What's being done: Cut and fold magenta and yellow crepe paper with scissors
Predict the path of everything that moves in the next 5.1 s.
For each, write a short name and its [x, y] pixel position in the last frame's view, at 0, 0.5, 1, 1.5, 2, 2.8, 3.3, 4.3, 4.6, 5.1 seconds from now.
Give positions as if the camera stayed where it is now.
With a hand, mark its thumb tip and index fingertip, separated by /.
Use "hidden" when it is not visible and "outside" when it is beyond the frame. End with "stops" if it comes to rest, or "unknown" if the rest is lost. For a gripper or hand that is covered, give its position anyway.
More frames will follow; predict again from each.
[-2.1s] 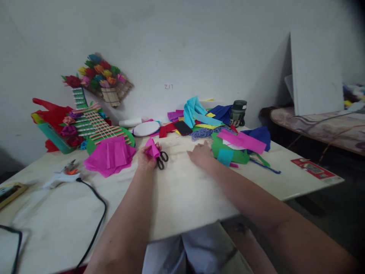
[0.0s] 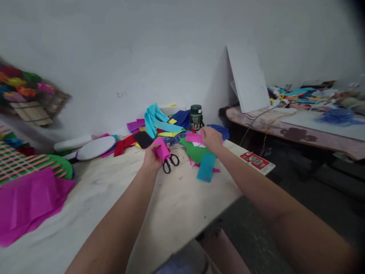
black-handled scissors: [168, 160] [196, 147] [184, 147] [158, 156] [115, 181] [23, 238] [94, 192] [132, 163] [104, 179] [74, 201]
small magenta crepe paper piece: [161, 148] [183, 145] [174, 144] [152, 147] [122, 161] [103, 172] [91, 178] [90, 190] [90, 194] [81, 197]
dark blue crepe paper: [221, 132] [212, 131] [202, 129] [192, 128] [203, 139] [196, 140] stops
left hand: [160, 146]/[162, 140] [178, 148]/[181, 144] [171, 147]/[173, 142] [153, 147]/[155, 142] [134, 155]/[137, 148] unknown

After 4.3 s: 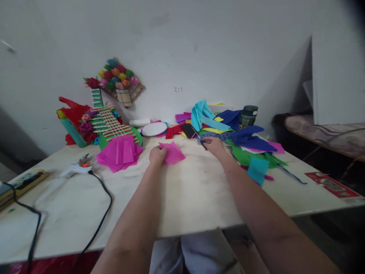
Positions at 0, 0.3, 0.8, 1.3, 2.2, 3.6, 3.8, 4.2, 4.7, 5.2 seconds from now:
black-handled scissors: [201, 141] [194, 143] [188, 148] [197, 148] stops
right hand: [202, 143]/[202, 140] [194, 145]/[193, 142] [187, 151]/[186, 146] [197, 150]/[201, 149] [187, 147]/[187, 150] [190, 144]/[189, 149] [208, 136]/[204, 141] [219, 142]/[222, 136] [188, 150]/[185, 144] [185, 155]/[180, 150]

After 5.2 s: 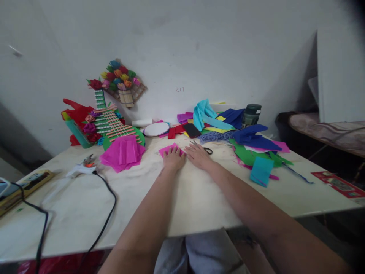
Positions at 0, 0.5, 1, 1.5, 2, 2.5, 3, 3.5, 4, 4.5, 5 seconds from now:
black-handled scissors: [203, 149] [203, 149] [203, 149] [197, 144] [203, 145] [206, 145] [215, 152] [209, 152] stops
left hand: [184, 153]/[180, 149] [172, 152]/[168, 147] [183, 153]/[179, 148] [186, 155]/[182, 149] [186, 154]/[183, 149] [188, 155]/[183, 149] [188, 155]/[184, 148] [188, 152]/[184, 146] [185, 150]/[183, 144] stops
right hand: [188, 155]/[183, 150] [185, 158]/[182, 153] [188, 154]/[186, 151] [195, 151]/[197, 149] [193, 152]/[201, 149] [204, 152]/[204, 148] [205, 153]/[202, 151] [195, 147]/[196, 148] [188, 137]/[194, 130] [187, 136]/[195, 128] [189, 134]/[195, 126]

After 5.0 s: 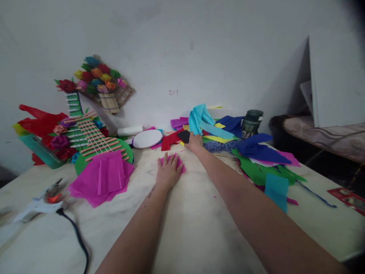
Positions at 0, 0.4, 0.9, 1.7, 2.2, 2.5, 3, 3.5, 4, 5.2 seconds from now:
black smartphone: [185, 136] [199, 130] [212, 135] [215, 139] stops
folded yellow crepe paper: hidden hidden hidden [187, 129] [187, 129] [187, 129] [188, 129] [190, 121] [185, 130] [169, 148]
right hand: [186, 145]/[192, 134] [198, 138]/[208, 128] [210, 142]/[219, 136] [190, 145]/[187, 145] [191, 141]/[189, 141] [190, 140]/[189, 139] [186, 137]/[190, 138] [193, 123]/[191, 121] [190, 125]/[190, 121] [184, 137]/[181, 135]

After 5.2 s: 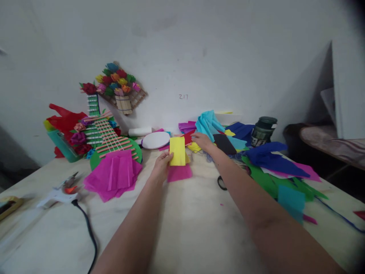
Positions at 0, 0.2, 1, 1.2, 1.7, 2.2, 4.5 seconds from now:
folded yellow crepe paper: [177, 151] [177, 151] [181, 154] [180, 155] [182, 154] [174, 150] [207, 150]
left hand: [176, 154]/[172, 154] [174, 154]/[172, 153] [173, 150]/[180, 154] [179, 154]/[180, 156] [180, 154]/[179, 156] [172, 152]/[171, 150] [202, 147]/[202, 150]
right hand: [192, 140]/[189, 138] [184, 143]/[180, 144] [181, 149]/[181, 145] [180, 149]/[181, 146] [187, 148]/[190, 147] [216, 138]/[214, 136] [221, 117]/[221, 118]

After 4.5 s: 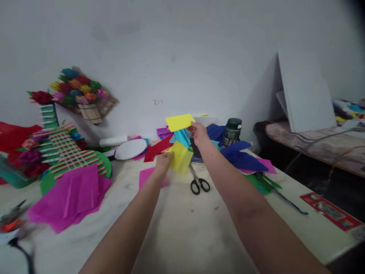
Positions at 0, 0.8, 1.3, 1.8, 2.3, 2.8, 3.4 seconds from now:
folded yellow crepe paper: [180, 157] [144, 181] [142, 183] [146, 190] [154, 191] [155, 187] [156, 189]
folded yellow crepe paper: [180, 122] [167, 176] [162, 192] [161, 189] stops
left hand: [175, 153]/[175, 157] [138, 182]/[140, 176] [141, 184]/[140, 182] [146, 190]/[145, 182] [152, 194]/[150, 189] [155, 191]/[153, 182] [155, 186]/[159, 181]
right hand: [192, 123]/[191, 123] [168, 167]/[166, 164] [163, 175]/[160, 174] [162, 175]/[162, 173] [162, 172]/[163, 173] stops

